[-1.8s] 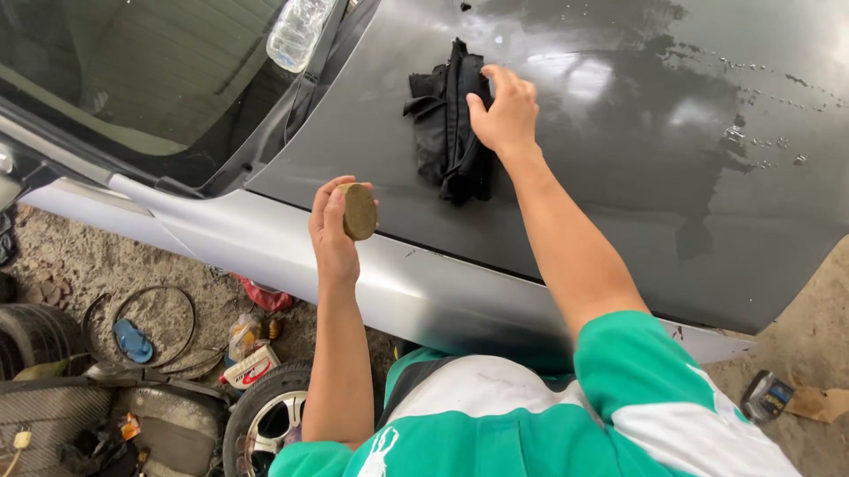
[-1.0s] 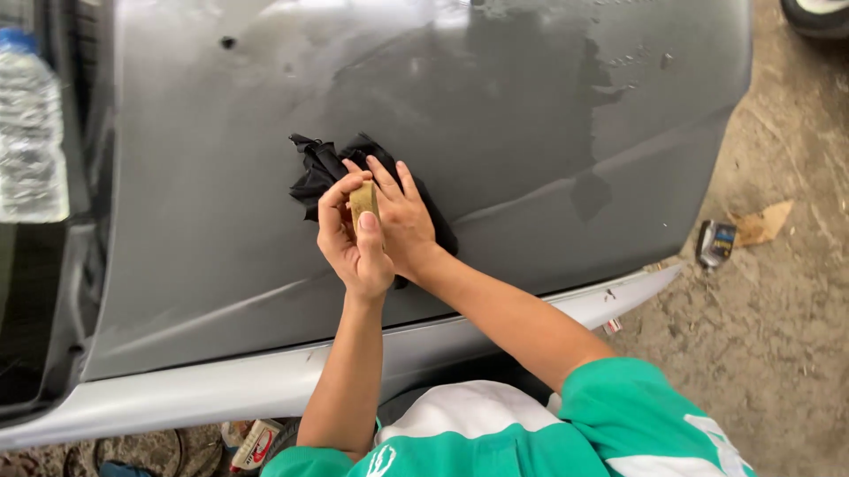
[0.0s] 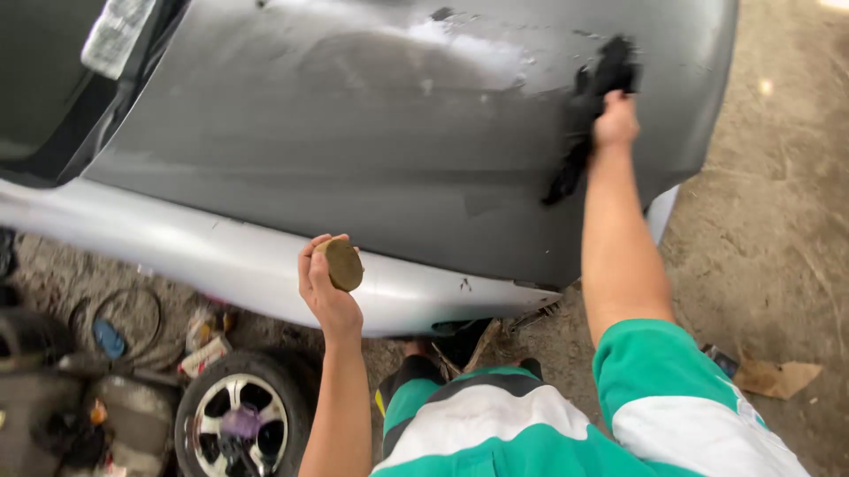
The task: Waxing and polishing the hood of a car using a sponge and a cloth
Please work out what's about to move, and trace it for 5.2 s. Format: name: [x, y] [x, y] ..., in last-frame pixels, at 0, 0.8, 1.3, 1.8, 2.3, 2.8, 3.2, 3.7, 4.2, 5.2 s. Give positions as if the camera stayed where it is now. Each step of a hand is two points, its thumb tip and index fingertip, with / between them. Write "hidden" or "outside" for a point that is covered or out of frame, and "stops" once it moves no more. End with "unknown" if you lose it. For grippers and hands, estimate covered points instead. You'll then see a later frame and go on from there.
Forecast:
black cloth: [592, 113] [498, 137] [378, 123] [328, 125] [265, 67] [544, 41] [401, 90] [493, 135] [541, 124] [519, 309]
round yellow sponge: [342, 264] [352, 236] [309, 234] [277, 219] [226, 173] [273, 172] [320, 213] [431, 177] [487, 193] [546, 337]
left hand: [315, 254]/[329, 242] [339, 212]/[349, 209] [287, 221]/[302, 219] [251, 211]/[264, 200] [198, 169]/[211, 155] [237, 162]/[253, 143] [281, 203]/[302, 185] [403, 166]/[417, 153] [455, 185]/[473, 179] [505, 321]/[534, 301]
right hand: [593, 107]/[597, 100] [479, 130]/[486, 123] [413, 101]/[430, 73] [289, 177]/[282, 127] [231, 90]/[233, 58] [526, 26]/[534, 10] [372, 110]/[364, 83] [447, 178]/[447, 139] [514, 125]/[506, 114] [565, 358]/[544, 312]

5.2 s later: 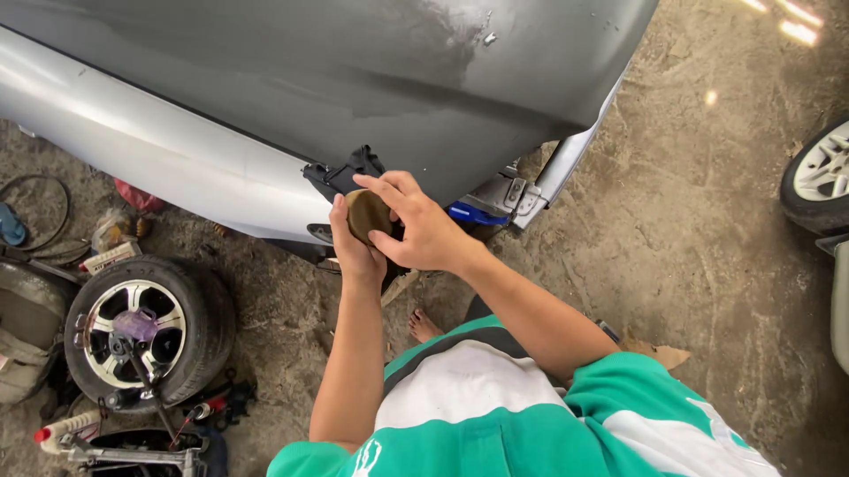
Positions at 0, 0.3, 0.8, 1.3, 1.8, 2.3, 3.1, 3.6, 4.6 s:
black cloth: [356, 192] [419, 166] [527, 134] [507, 139] [466, 133] [472, 136] [470, 123] [443, 126] [447, 104]
round yellow sponge: [367, 216] [442, 183] [605, 75] [539, 86] [515, 58] [443, 8] [422, 57] [414, 37] [369, 35]
left hand: [338, 199]/[373, 189] [395, 165]/[423, 169] [508, 124]/[506, 118] [475, 137]/[492, 125] [431, 137]/[447, 129] [438, 151]/[456, 142] [440, 143]/[462, 130] [405, 130]/[438, 122] [409, 109]/[432, 104]
right hand: [372, 230]/[358, 183] [435, 197]/[447, 168] [613, 67]/[605, 56] [536, 99]/[540, 79] [518, 77]/[512, 56] [463, 27]/[449, 20] [445, 67]/[433, 65] [419, 57]/[419, 56] [382, 51]/[381, 54]

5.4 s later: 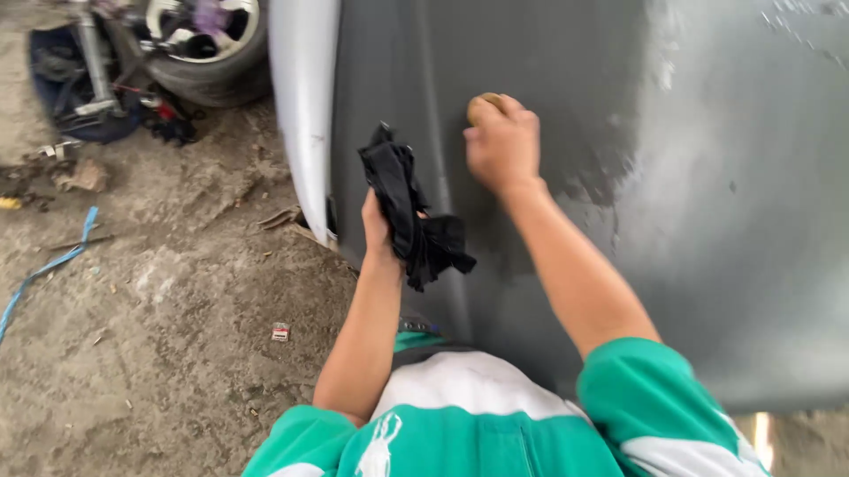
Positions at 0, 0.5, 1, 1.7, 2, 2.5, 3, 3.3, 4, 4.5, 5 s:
black cloth: [409, 215] [454, 208] [469, 240] [493, 237] [490, 239] [507, 244] [504, 245] [504, 245] [507, 244] [513, 251] [501, 257]
round yellow sponge: [487, 110] [527, 231] [560, 188] [568, 204] [572, 194] [587, 186] [585, 187] [580, 194] [576, 189] [588, 190] [607, 182]
left hand: [389, 181]/[405, 199] [434, 165]/[447, 197] [484, 215]/[473, 231] [483, 207]/[505, 217] [480, 206]/[500, 213] [498, 212]/[513, 223] [497, 214]/[511, 222] [496, 212]/[510, 222] [510, 219]/[518, 224] [535, 247]/[518, 203] [525, 251]/[515, 213]
right hand: [473, 139]/[473, 132] [536, 230]/[523, 222] [556, 206]/[553, 199] [561, 212]/[557, 207] [562, 206]/[562, 194] [580, 205]/[575, 192] [573, 206]/[568, 199] [567, 210]/[564, 197] [570, 207]/[564, 195] [597, 175]/[598, 162] [593, 198]/[594, 176]

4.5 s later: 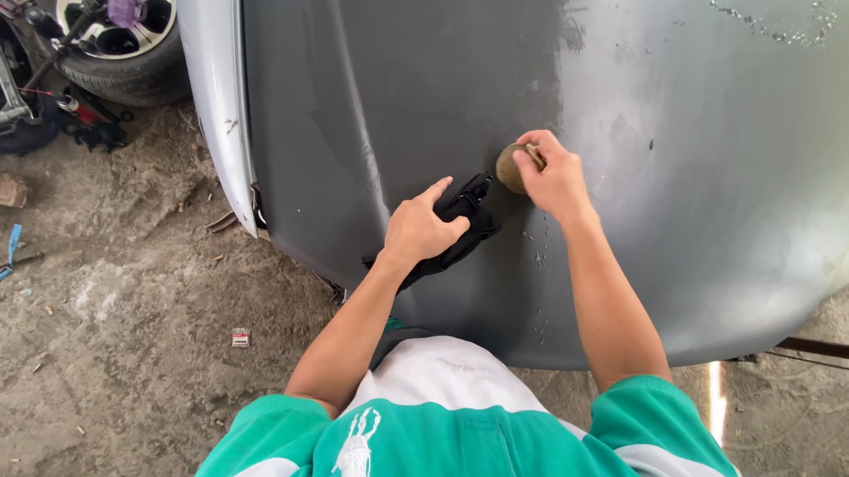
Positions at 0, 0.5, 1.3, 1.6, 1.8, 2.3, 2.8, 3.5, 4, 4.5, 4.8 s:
black cloth: [448, 232] [438, 239] [435, 232] [437, 230] [445, 219] [437, 223] [432, 224] [431, 225] [433, 223] [434, 222] [433, 213]
round yellow sponge: [519, 167] [536, 159] [520, 148] [515, 163] [515, 176] [516, 168] [515, 171] [512, 176] [513, 164] [520, 162] [515, 169]
left hand: [467, 225]/[451, 183] [460, 230]/[450, 194] [462, 230]/[453, 192] [467, 229]/[452, 196] [473, 213]/[457, 189] [468, 219]/[491, 197] [467, 221]/[490, 206] [464, 225]/[488, 209] [465, 223]/[491, 207] stops
right hand: [526, 151]/[526, 139] [525, 175]/[523, 153] [512, 163]/[508, 155] [500, 171]/[502, 166] [501, 177]/[511, 163] [499, 174]/[500, 166] [501, 172]/[503, 167] [496, 170]/[498, 165] [493, 162]/[496, 155] [505, 158]/[508, 155] [506, 162]/[516, 154]

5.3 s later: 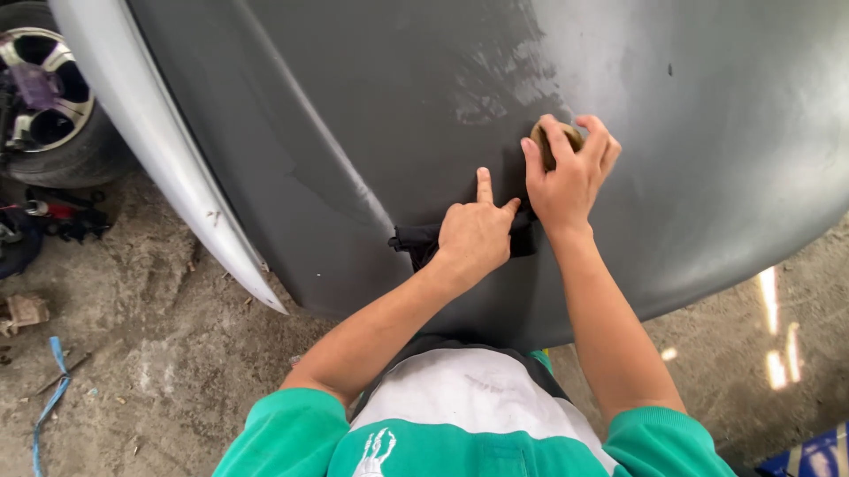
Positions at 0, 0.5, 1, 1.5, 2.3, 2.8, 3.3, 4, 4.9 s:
black cloth: [460, 241] [446, 249] [423, 249] [437, 254] [430, 294] [441, 303] [470, 318] [487, 283] [472, 312]
round yellow sponge: [554, 142] [497, 171] [517, 154] [515, 173] [484, 186] [486, 162] [493, 189] [550, 204] [569, 229]
left hand: [502, 238]/[512, 204] [453, 242]/[462, 225] [431, 242]/[418, 245] [443, 248]/[434, 246] [427, 272]/[432, 269] [426, 279]/[438, 280] [448, 290]/[456, 293] [454, 272]/[463, 271] [458, 282]/[458, 292]
right hand: [525, 138]/[549, 123] [514, 189]/[500, 180] [527, 170]/[506, 164] [523, 186]/[508, 180] [495, 195]/[485, 187] [498, 176]/[489, 168] [485, 205]/[499, 194] [555, 219]/[553, 228] [554, 244]/[554, 248]

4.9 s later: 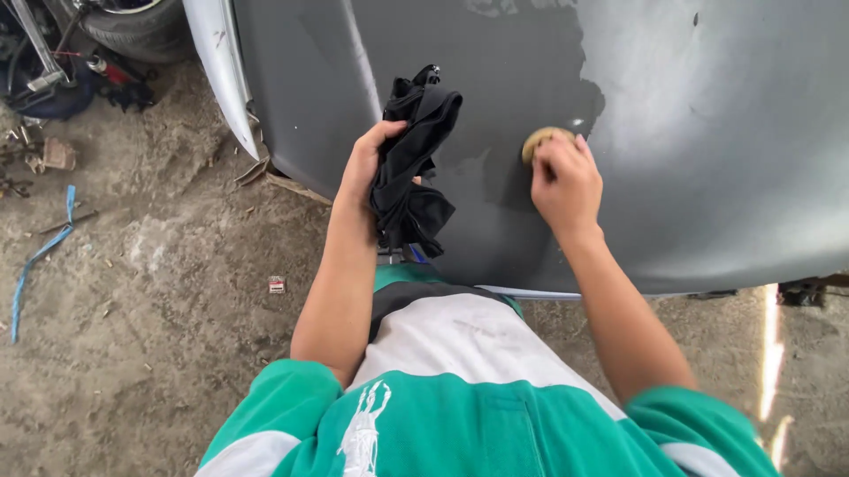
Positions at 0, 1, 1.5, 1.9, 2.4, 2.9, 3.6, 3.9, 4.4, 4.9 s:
black cloth: [414, 166] [436, 167] [422, 168] [400, 151] [374, 160] [337, 162] [305, 153] [333, 151] [370, 160] [380, 182]
round yellow sponge: [547, 148] [520, 140] [531, 116] [508, 83] [473, 160] [482, 69] [467, 101] [455, 146] [502, 127] [435, 207]
left hand: [408, 124]/[406, 140] [433, 135]/[440, 146] [412, 127]/[418, 139] [390, 122]/[400, 130] [360, 120]/[369, 130] [325, 123]/[335, 132] [292, 116]/[301, 127] [326, 116]/[338, 126] [363, 128]/[377, 137] [375, 139]/[383, 150]
right hand: [528, 162]/[526, 165] [520, 151]/[516, 153] [517, 133]/[512, 126] [494, 117]/[485, 96] [477, 173]/[457, 153] [472, 89]/[461, 71] [457, 122]/[443, 105] [453, 162]/[438, 148] [482, 154]/[473, 133] [439, 213]/[424, 198]

